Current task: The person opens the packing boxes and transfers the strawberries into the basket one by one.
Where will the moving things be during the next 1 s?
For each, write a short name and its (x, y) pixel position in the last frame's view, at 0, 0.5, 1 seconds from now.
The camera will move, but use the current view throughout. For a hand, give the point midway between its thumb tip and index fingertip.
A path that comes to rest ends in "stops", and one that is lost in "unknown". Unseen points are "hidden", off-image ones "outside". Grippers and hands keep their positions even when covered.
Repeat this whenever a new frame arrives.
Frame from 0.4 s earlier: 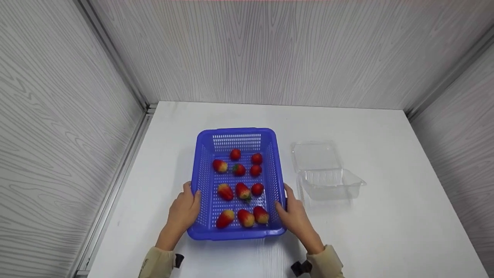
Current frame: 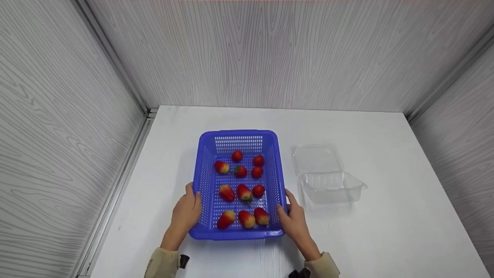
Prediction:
right hand: (276, 191) (278, 192) (300, 194)

